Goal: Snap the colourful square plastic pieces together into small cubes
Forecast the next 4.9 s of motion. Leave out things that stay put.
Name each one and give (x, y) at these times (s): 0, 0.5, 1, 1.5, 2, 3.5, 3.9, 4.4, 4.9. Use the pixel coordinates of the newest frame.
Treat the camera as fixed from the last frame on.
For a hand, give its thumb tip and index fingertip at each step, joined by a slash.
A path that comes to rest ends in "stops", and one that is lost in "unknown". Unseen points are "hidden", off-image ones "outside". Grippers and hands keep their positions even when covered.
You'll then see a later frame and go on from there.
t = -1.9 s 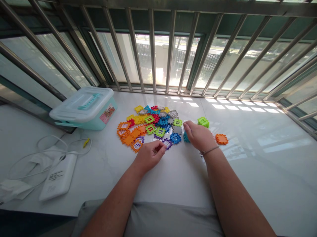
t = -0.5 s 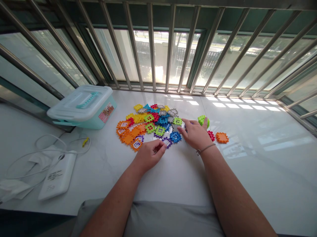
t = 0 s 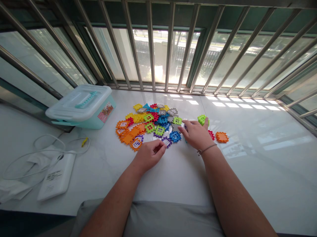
blue square window piece: (175, 137) (175, 137) (175, 137) (177, 135) (175, 136) (154, 140) (155, 139) (157, 139) (157, 140)
left hand: (165, 147)/(164, 151) (165, 148)/(164, 152) (165, 147)/(164, 152) (161, 143)/(161, 146) (161, 143)/(161, 144) (160, 138)/(161, 136) (161, 138)/(161, 134) (157, 135)/(160, 134) (154, 135)/(159, 132)
right hand: (179, 126)/(182, 122) (180, 126)/(183, 126) (182, 125)/(184, 127) (166, 143)/(164, 139) (164, 146)/(167, 138) (157, 143)/(155, 134) stops

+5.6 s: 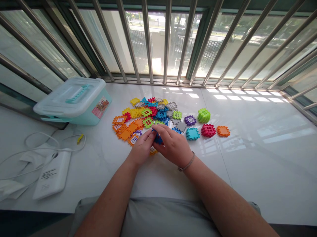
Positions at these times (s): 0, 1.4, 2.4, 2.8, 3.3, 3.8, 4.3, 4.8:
blue square window piece: (158, 138) (155, 136) (155, 136) (154, 136) (155, 136) (156, 132) (156, 131) (154, 131)
left hand: (156, 132)/(161, 128) (162, 136)/(162, 130) (162, 138)/(162, 133) (163, 138)/(162, 133) (165, 141)/(161, 134) (157, 130)/(157, 133) (151, 128)/(154, 134) (148, 127)/(153, 131)
right hand: (155, 140)/(151, 128) (156, 140)/(151, 129) (158, 141)/(152, 130) (158, 141)/(152, 130) (156, 140)/(152, 129) (155, 137)/(156, 123) stops

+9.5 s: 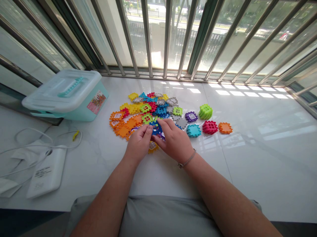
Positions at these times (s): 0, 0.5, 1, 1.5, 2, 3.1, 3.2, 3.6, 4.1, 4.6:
blue square window piece: (156, 128) (156, 129) (167, 119) (194, 107) (158, 129) stops
left hand: (152, 127)/(154, 133) (153, 127)/(155, 133) (152, 124)/(152, 124) (151, 123)/(152, 126) (153, 125)/(154, 129) (155, 126)/(154, 131) (155, 127)/(155, 132) stops
right hand: (154, 136)/(157, 120) (155, 135)/(157, 120) (165, 125)/(175, 108) (191, 111)/(211, 94) (160, 134)/(159, 120) (158, 136)/(158, 121) (158, 136)/(158, 121) (157, 137)/(157, 121) (155, 137)/(157, 121) (155, 138)/(157, 122)

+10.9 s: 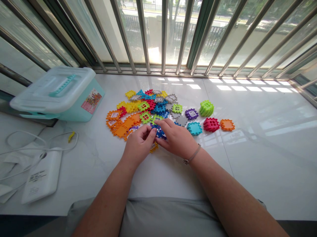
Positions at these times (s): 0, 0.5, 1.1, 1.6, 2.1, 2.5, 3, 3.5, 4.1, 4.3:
blue square window piece: (159, 132) (159, 131) (158, 128) (186, 109) (187, 103) (199, 110) (201, 110) (192, 112) (187, 115) (184, 116)
left hand: (157, 130)/(155, 136) (157, 129)/(154, 136) (155, 128)/(153, 134) (154, 127)/(154, 132) (155, 127)/(154, 133) (155, 127)/(155, 133) (155, 128)/(155, 133) (156, 128)/(155, 133) (160, 132)/(159, 138) (162, 134)/(160, 139)
right hand: (156, 137)/(155, 123) (156, 137)/(155, 123) (153, 136)/(158, 117) (174, 114)/(190, 104) (185, 105)/(187, 107) (207, 98)/(192, 108) (209, 99)/(194, 108) (206, 97)/(187, 113) (196, 101)/(183, 115) (192, 104)/(182, 118)

